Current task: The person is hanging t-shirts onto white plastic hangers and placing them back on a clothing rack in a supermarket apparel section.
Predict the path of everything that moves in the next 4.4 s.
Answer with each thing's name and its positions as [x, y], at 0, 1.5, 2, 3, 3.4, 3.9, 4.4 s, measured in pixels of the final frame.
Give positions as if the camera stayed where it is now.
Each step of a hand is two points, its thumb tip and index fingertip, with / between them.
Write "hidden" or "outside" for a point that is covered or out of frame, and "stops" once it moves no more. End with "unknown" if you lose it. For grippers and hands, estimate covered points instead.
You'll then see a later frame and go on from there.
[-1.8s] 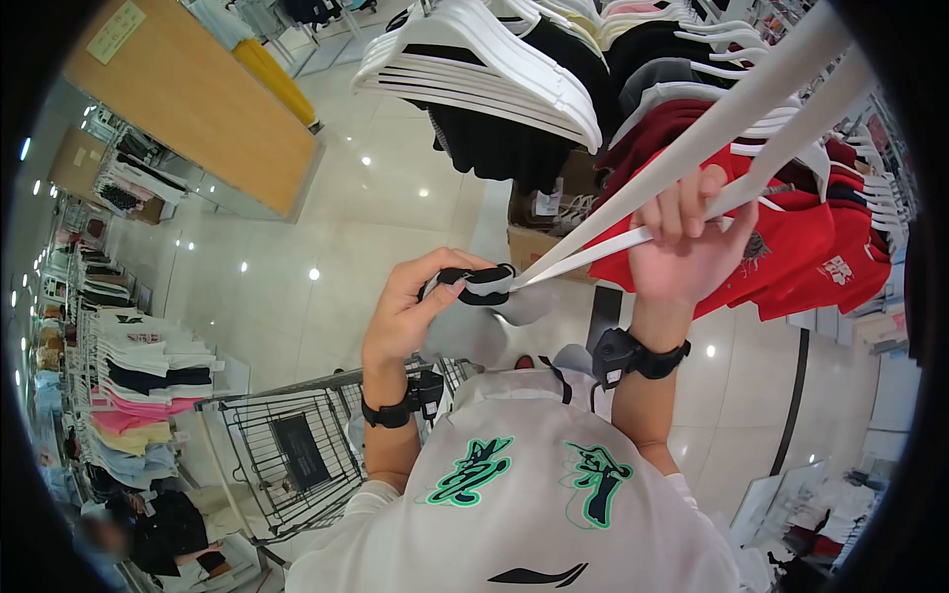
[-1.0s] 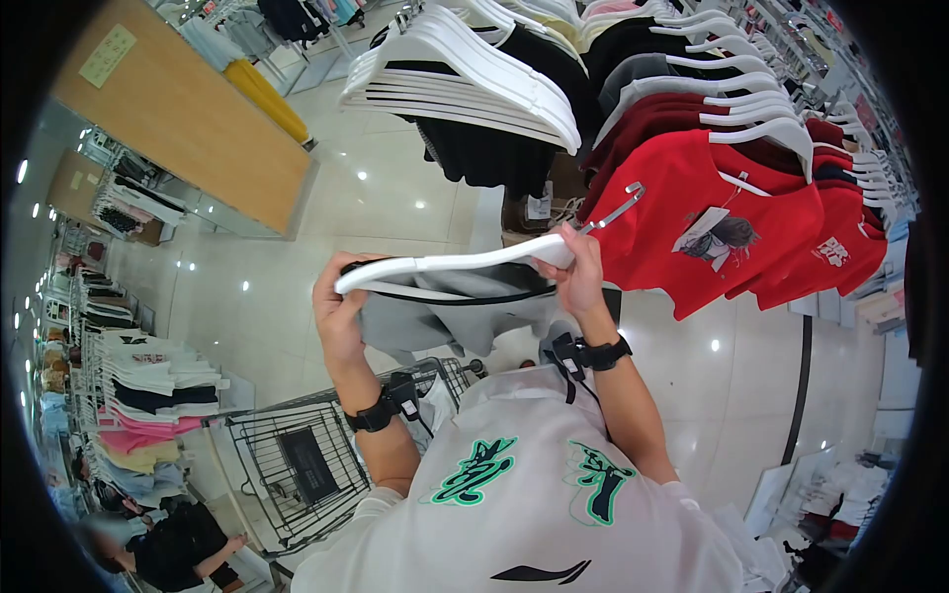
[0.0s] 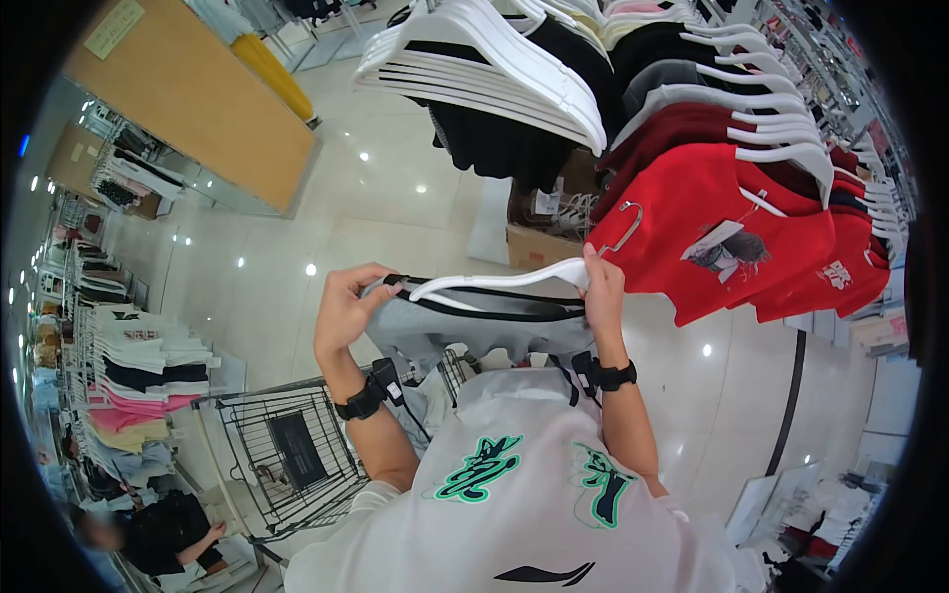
gray t-shirt with black collar: [477, 326] [519, 319] [521, 313] [449, 193] [463, 191] [507, 178] [507, 178]
white plastic hanger: [549, 277] [548, 287] [551, 275] [435, 60] [440, 78] [487, 78] [487, 78]
left hand: [395, 285]/[398, 278] [475, 289]/[468, 279] [488, 283]/[483, 268] [362, 82]/[358, 77] [394, 92]/[383, 79] [495, 27]/outside [500, 20]/[442, 4]
right hand: [589, 241]/[577, 276] [573, 261]/[569, 284] [598, 286]/[591, 264] [525, 115]/[547, 118] [524, 127]/[545, 125] [594, 78]/[604, 73] [566, 99]/[581, 88]

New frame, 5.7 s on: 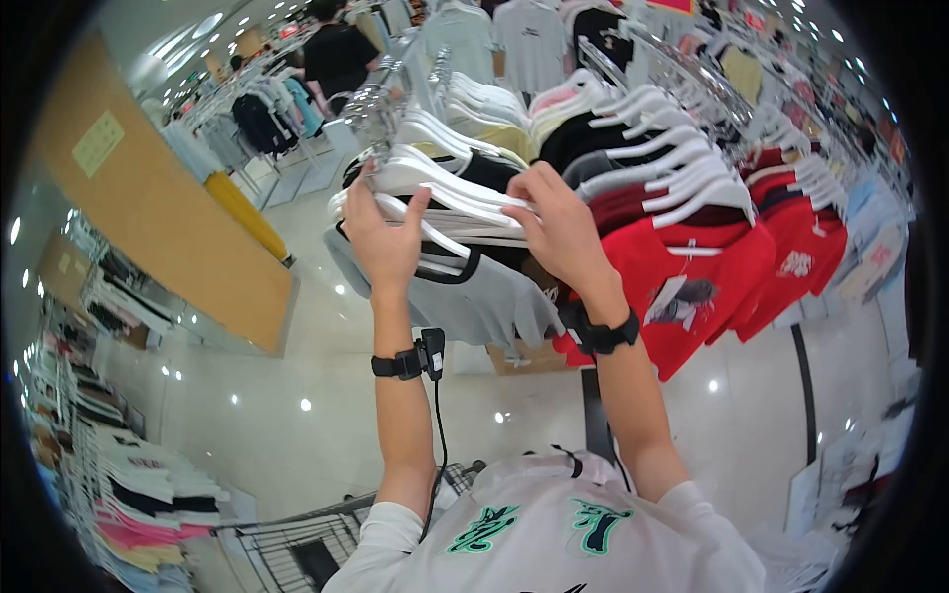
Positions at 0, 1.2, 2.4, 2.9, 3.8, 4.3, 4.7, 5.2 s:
white plastic hanger: [437, 185] [675, 339] [612, 349] [613, 354] [592, 332] [563, 292] [559, 281] [573, 303]
left hand: [430, 187]/[374, 161] [458, 490]/[425, 476] [533, 537]/[529, 547] [505, 533]/[503, 543] [458, 500]/[454, 510] [450, 449]/[448, 459] [444, 432]/[444, 442] [458, 448]/[456, 456]
right hand: [512, 204]/[520, 191] [721, 382]/[727, 375] [683, 365]/[683, 354] [678, 383]/[681, 370] [654, 374]/[659, 363] [624, 331]/[630, 319] [618, 320]/[624, 308] [639, 337]/[643, 326]

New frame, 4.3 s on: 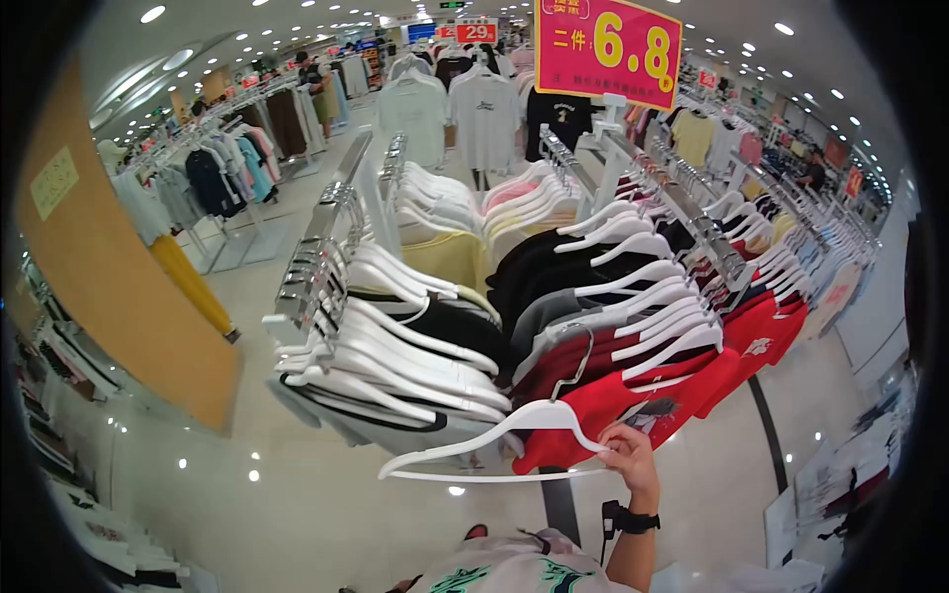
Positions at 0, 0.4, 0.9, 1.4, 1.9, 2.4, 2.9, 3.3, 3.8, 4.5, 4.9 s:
white plastic hanger: [534, 421] [528, 409] [545, 432] [580, 440] [588, 437] [588, 435] [600, 441] [597, 429] [601, 429] [584, 433] [623, 432]
left hand: [427, 549]/[427, 556] [419, 534]/[420, 542] [436, 548]/[435, 554] [447, 579]/[445, 583] [441, 587]/[439, 589] [469, 528]/[470, 528] [454, 592]/outside [458, 577]/[454, 582] outside [463, 494]/[460, 485] [513, 478]/[515, 455]
right hand: [598, 453]/[603, 440] [591, 443]/[597, 430] [613, 453]/[616, 442] [643, 461]/[645, 451] [644, 468]/[648, 458] [645, 472]/[649, 461] [659, 470]/[663, 459] [656, 462]/[660, 452] [656, 465]/[661, 453] [658, 462]/[662, 450] [665, 459]/[665, 447]

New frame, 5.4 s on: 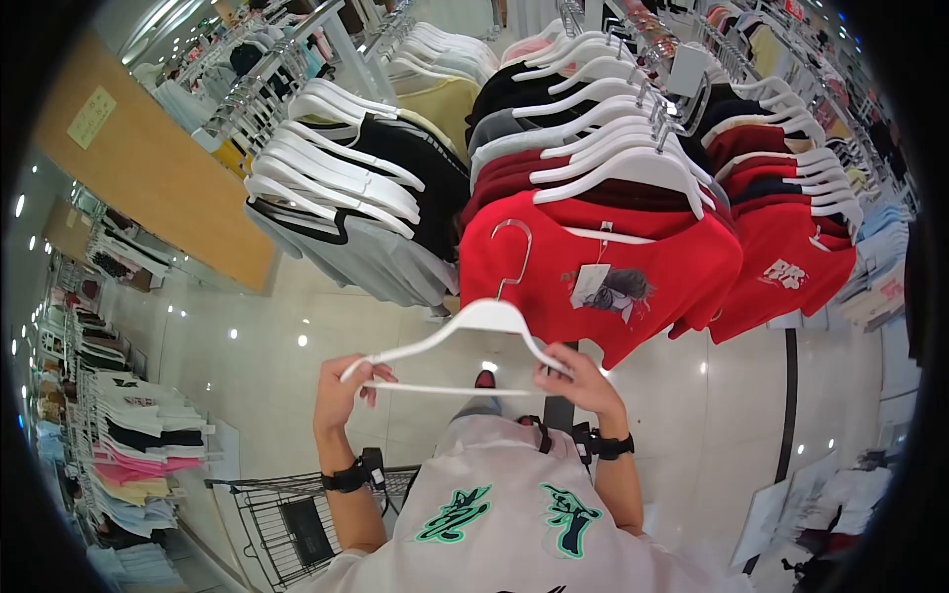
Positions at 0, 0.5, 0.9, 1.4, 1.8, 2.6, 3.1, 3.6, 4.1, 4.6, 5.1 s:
white plastic hanger: [482, 323] [469, 406] [508, 366] [501, 392] [490, 384] [584, 398] [596, 420] [569, 396] [559, 413] [553, 402] [558, 392]
gray t-shirt with black collar: hidden hidden [391, 525] [391, 525] [395, 510] [423, 521] [421, 497] [409, 521] [405, 533] [401, 526] [344, 516]
left hand: [354, 347]/[379, 352] [388, 469]/[408, 480] [428, 499]/[441, 497] [457, 505]/[438, 508] [440, 506]/[434, 505] [413, 544]/[398, 545] [420, 518]/[399, 519] [385, 535]/[375, 542] [373, 554]/[372, 558] [371, 553]/[370, 563] [335, 488]/[342, 490]
right hand: [545, 369]/[548, 359] [489, 401]/[496, 400] [526, 352]/[535, 369] [513, 370]/[530, 386] [502, 371]/[520, 382] [588, 384]/[591, 399] [597, 404]/[609, 414] [573, 382]/[587, 393] [564, 398]/[574, 412] [559, 390]/[568, 403] [567, 380]/[575, 394]

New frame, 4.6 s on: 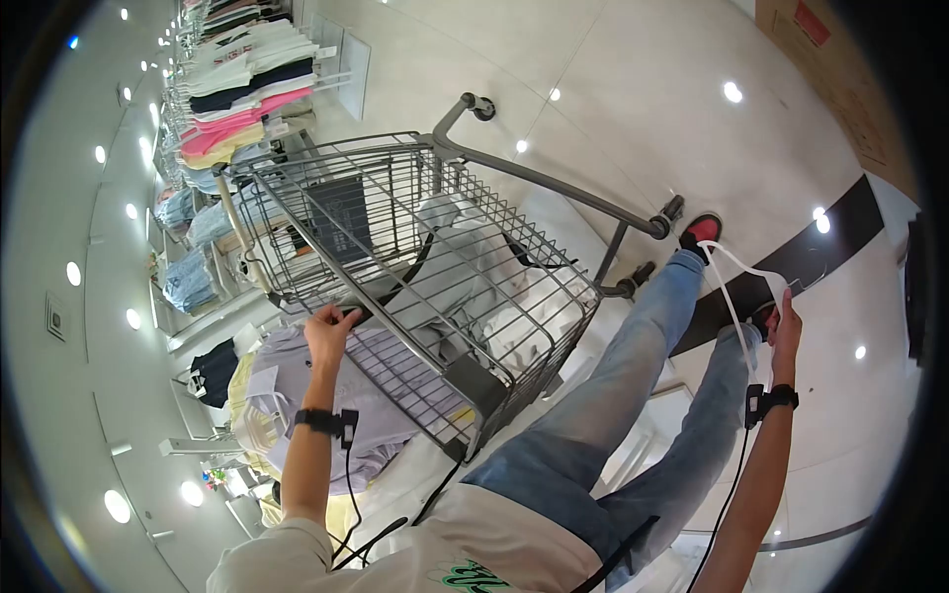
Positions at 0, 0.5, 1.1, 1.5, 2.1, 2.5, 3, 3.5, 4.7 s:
white plastic hanger: [767, 286] [784, 285] [781, 286] [756, 148] [847, 312] hidden hidden hidden hidden
gray t-shirt with black collar: [423, 279] [291, 279] [492, 153] [693, 268] hidden hidden hidden hidden hidden
left hand: [351, 307]/[339, 324] [188, 315]/[178, 342] [586, 140]/[509, 176] [805, 413]/[829, 410] outside outside unknown
right hand: [787, 284]/[775, 314] [807, 291]/[793, 318] [805, 302]/[788, 320] [769, 285]/[765, 273] [719, 455]/[777, 404] unknown

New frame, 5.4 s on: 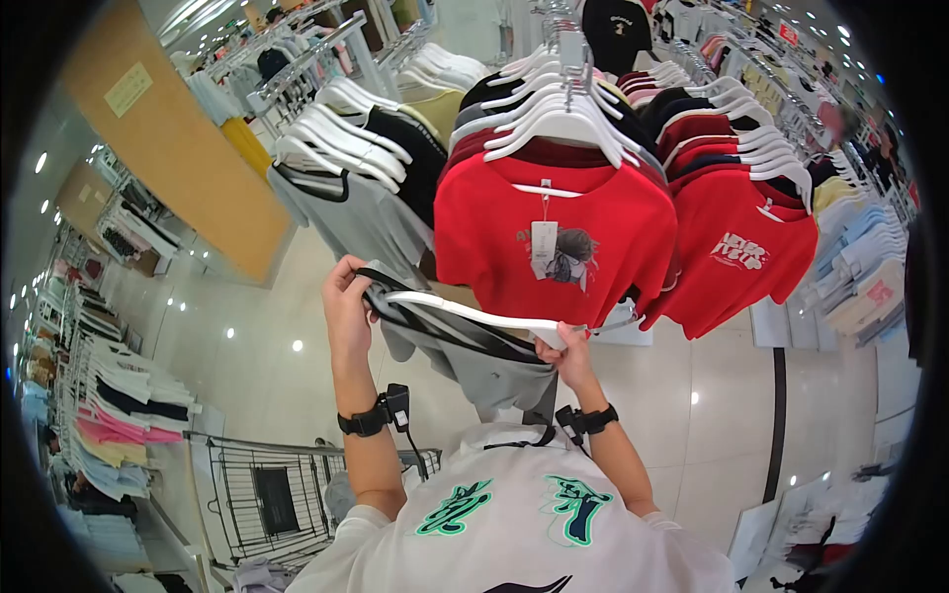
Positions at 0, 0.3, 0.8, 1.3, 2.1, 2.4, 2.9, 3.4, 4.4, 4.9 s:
white plastic hanger: [519, 325] [509, 318] [500, 315] [387, 229] [315, 147] [315, 145] [318, 144] [316, 154] [331, 160] [327, 154]
gray t-shirt with black collar: [474, 359] [466, 343] [498, 366] [408, 320] [340, 233] [338, 232] [331, 221] [334, 227] [352, 233] [352, 233]
white plastic hanger: hidden hidden hidden hidden hidden hidden hidden [335, 138] [340, 129] [429, 144]
left hand: [370, 274]/[370, 271] [402, 283]/[390, 276] [446, 326]/[426, 324] [331, 253]/[324, 259] [286, 168]/[288, 168] [301, 120]/[294, 124] [299, 113]/[292, 123] [307, 115]/[288, 115] [327, 122]/[305, 119] [323, 119]/[302, 114]
right hand: [560, 317]/[539, 341] [538, 309]/[535, 337] [525, 323]/[528, 312] [457, 265]/[464, 263] [352, 168]/[370, 171] [346, 168]/[365, 168] [344, 167]/[361, 170] [344, 169]/[368, 172] [388, 140]/[393, 140] [505, 188]/[520, 193]

